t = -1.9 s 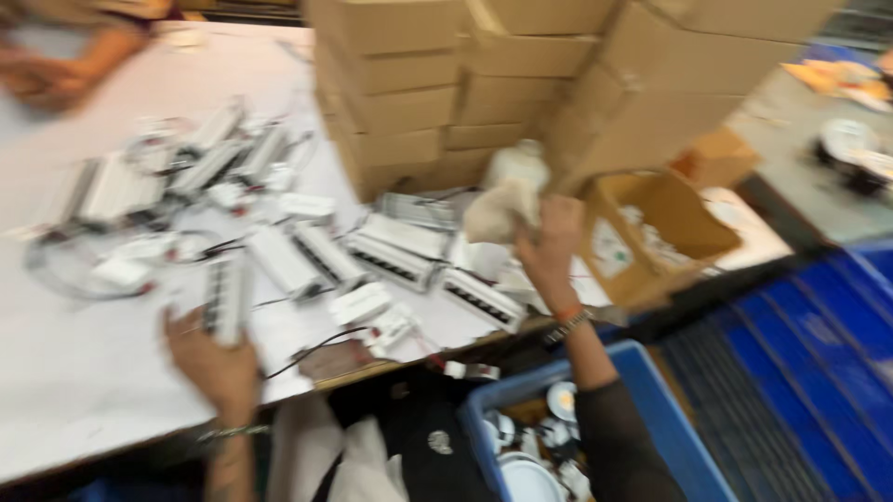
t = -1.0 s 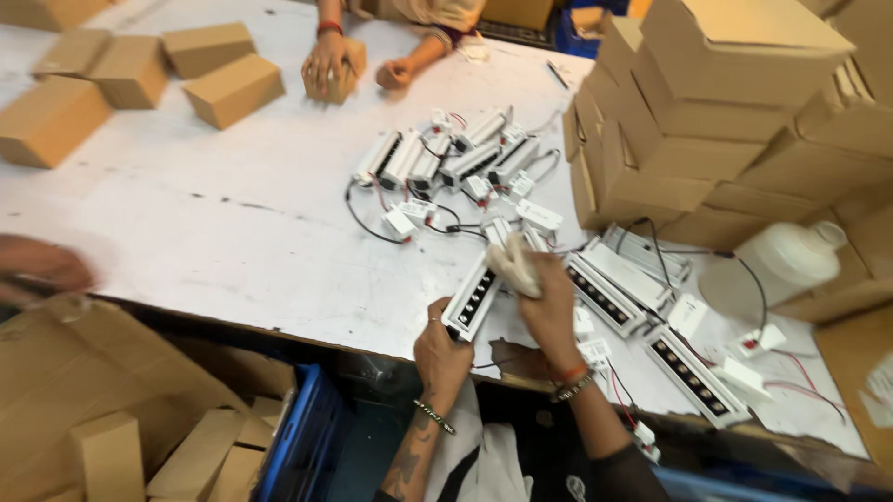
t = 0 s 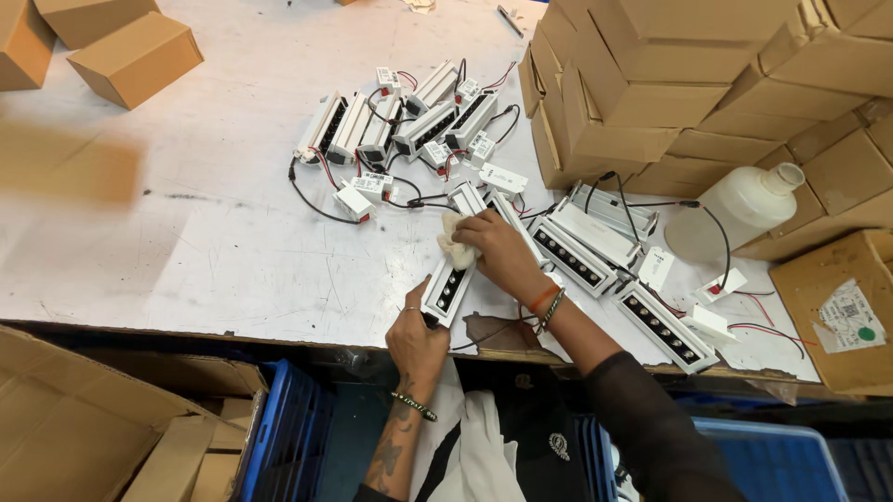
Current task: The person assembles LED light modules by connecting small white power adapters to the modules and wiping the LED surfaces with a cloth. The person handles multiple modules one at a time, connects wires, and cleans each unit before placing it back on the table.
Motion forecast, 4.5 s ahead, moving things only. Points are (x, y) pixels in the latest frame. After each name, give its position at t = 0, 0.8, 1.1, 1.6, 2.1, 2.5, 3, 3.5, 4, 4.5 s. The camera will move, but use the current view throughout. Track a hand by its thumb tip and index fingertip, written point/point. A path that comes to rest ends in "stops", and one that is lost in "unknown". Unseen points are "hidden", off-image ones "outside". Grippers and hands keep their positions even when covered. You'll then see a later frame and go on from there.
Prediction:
beige wiping cloth: (456, 240) (442, 285) (445, 281) (440, 282) (449, 266) (472, 245) (441, 329) (459, 300) (509, 248) (440, 294)
white LED light module: (449, 284) (449, 281) (447, 303) (449, 304) (445, 290) (451, 289) (453, 276) (452, 282) (444, 278) (462, 268)
left hand: (434, 314)/(425, 278) (442, 313)/(421, 286) (440, 316)/(425, 289) (445, 316)/(425, 293) (454, 315)/(425, 287) (460, 311)/(432, 283) (440, 312)/(424, 279) (450, 314)/(424, 280) (451, 302)/(421, 279) (450, 314)/(428, 282)
right hand: (476, 256)/(450, 243) (466, 302)/(433, 288) (453, 291)/(438, 272) (450, 294)/(447, 281) (463, 290)/(456, 258) (489, 257)/(474, 244) (464, 362)/(448, 329) (478, 324)/(461, 306) (532, 280)/(513, 237) (465, 328)/(439, 298)

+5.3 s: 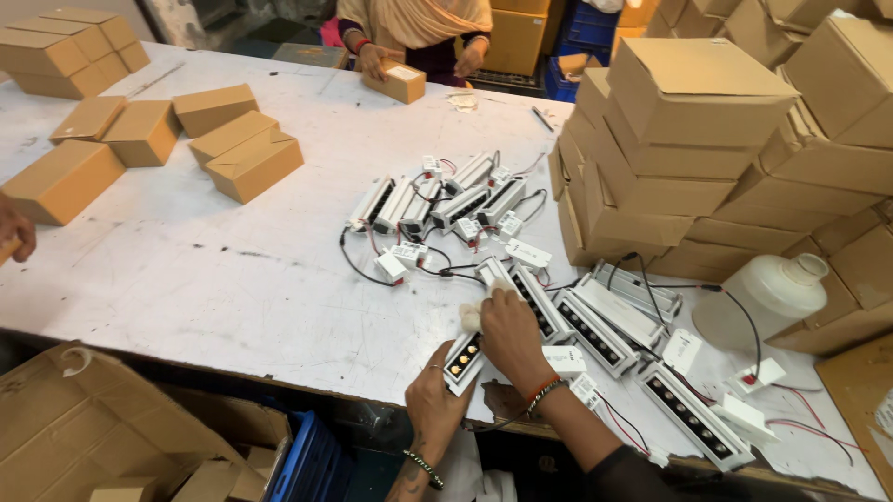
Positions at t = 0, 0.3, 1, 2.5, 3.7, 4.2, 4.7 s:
beige wiping cloth: (474, 317) (480, 331) (653, 362) (620, 375) (624, 378) (626, 384) (629, 390)
white LED light module: (467, 356) (473, 341) (457, 333) (363, 311) (342, 298) (384, 251) (400, 208)
small white power adapter: (586, 392) (586, 392) (586, 392) (550, 417) (361, 319) (405, 269) (422, 225)
left hand: (476, 370)/(451, 340) (476, 362)/(453, 331) (459, 356)/(431, 330) (544, 439)/(540, 381) (365, 336)/(338, 287) (401, 285)/(392, 243) (418, 241)/(408, 203)
right hand: (494, 333)/(494, 317) (493, 351)/(499, 338) (665, 366)/(677, 356) (635, 399)/(630, 365) (636, 403)/(633, 369) (637, 407)/(637, 376) (641, 419)/(638, 385)

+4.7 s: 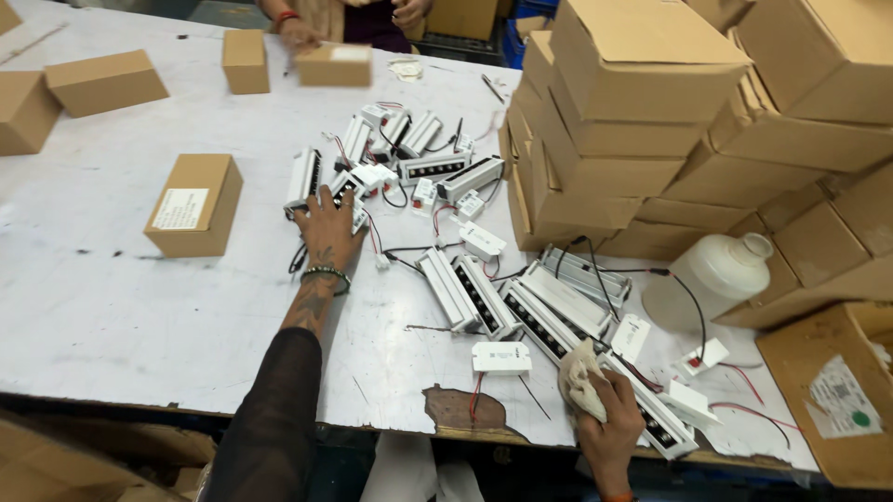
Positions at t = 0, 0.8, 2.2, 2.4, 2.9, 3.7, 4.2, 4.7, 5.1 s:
beige wiping cloth: (582, 378) (570, 367) (518, 325) (462, 340) (449, 329) (417, 366) (440, 344) (468, 343) (437, 357)
white LED light module: (446, 289) (414, 347) (419, 387) (425, 398) (417, 391) (419, 379) (412, 396) (424, 381) (406, 384)
small white power adapter: (359, 219) (377, 278) stops
left hand: (363, 229)/(348, 188) (383, 334)/(409, 309) (385, 423)/(410, 380) (393, 422)/(412, 370) (412, 409)/(407, 369) (406, 410)/(397, 370) (415, 409)/(401, 366) (411, 403)/(399, 362) (402, 405)/(393, 363)
right hand: (593, 406)/(590, 372) (579, 392)/(577, 362) (524, 351)/(531, 324) (485, 366)/(472, 328) (468, 358)/(446, 333) (439, 408)/(419, 367) (453, 378)/(435, 342) (495, 371)/(471, 340) (426, 392)/(428, 362)

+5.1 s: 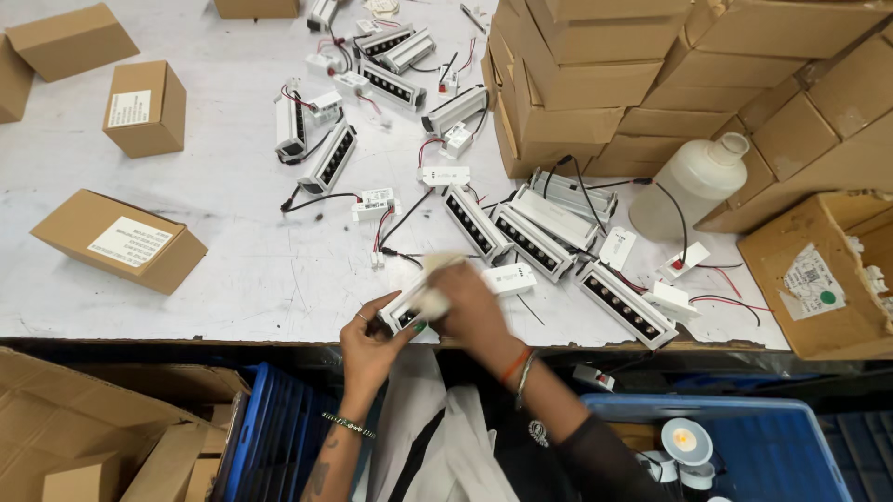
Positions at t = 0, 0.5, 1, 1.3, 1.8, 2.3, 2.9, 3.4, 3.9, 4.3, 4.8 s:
beige wiping cloth: (437, 284) (445, 253) (434, 270) (420, 285) (472, 245) (439, 277) (454, 283) (451, 277) (455, 281) (452, 281) (457, 270)
white LED light module: (409, 307) (404, 289) (396, 291) (401, 289) (408, 277) (403, 279) (335, 257) (296, 232) stops
small white power adapter: (445, 176) (445, 176) (445, 176) (445, 176) (445, 176) (445, 176) (445, 176) (445, 176) (446, 166) (427, 192) (396, 236)
left hand: (409, 333)/(398, 298) (411, 322)/(393, 279) (406, 312)/(377, 284) (400, 314)/(383, 283) (393, 297)/(383, 267) (381, 293)/(385, 280) (328, 296)/(313, 260) (315, 260)/(300, 208) (465, 184)/(476, 167) (452, 182)/(456, 167) (399, 244)/(390, 201)
right hand: (430, 317)/(428, 289) (465, 277)/(445, 243) (453, 300)/(431, 269) (433, 326)/(409, 294) (485, 272)/(474, 239) (450, 310)/(429, 281) (471, 310)/(457, 281) (457, 309)/(448, 282) (461, 316)/(450, 288) (449, 315)/(448, 284) (462, 304)/(451, 276)

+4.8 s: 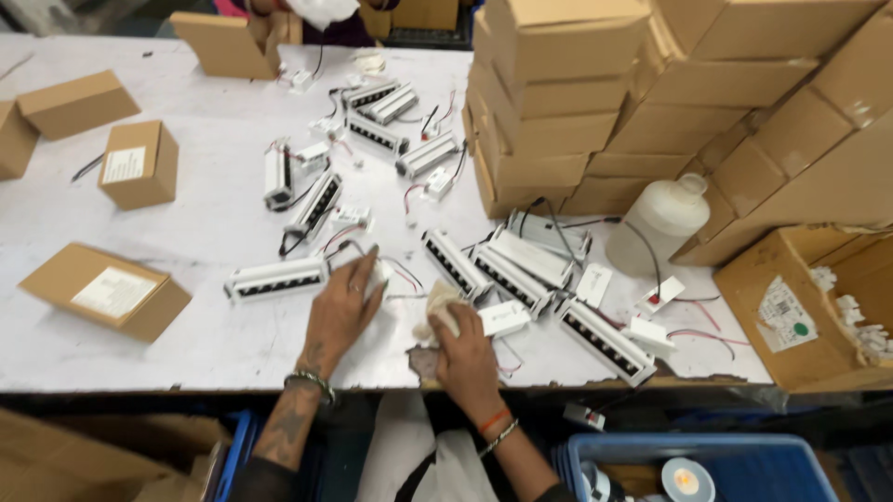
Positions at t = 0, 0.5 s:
small white power adapter: (377, 279) (339, 326)
left hand: (382, 285)/(372, 245) (369, 358)/(368, 344)

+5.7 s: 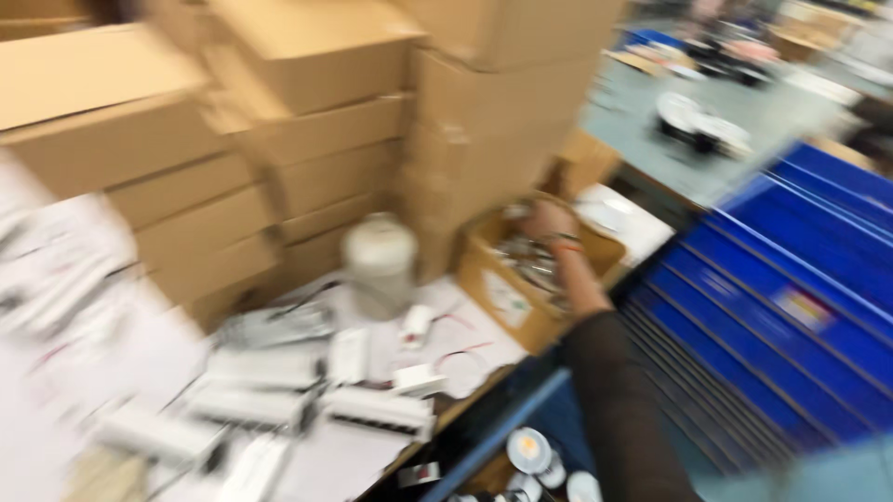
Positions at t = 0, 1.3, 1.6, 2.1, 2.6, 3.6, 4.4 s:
handful of small white connectors: hidden (432, 309) (422, 324) stops
small white wire connector: hidden hidden hidden hidden (449, 317) (247, 485) (248, 477)
right hand: (517, 219)/(526, 215) (443, 297)/(454, 280) (481, 289)/(474, 276) (437, 323)/(445, 315) (441, 326)/(443, 310) (246, 499)/(240, 476) (242, 491)/(237, 469)

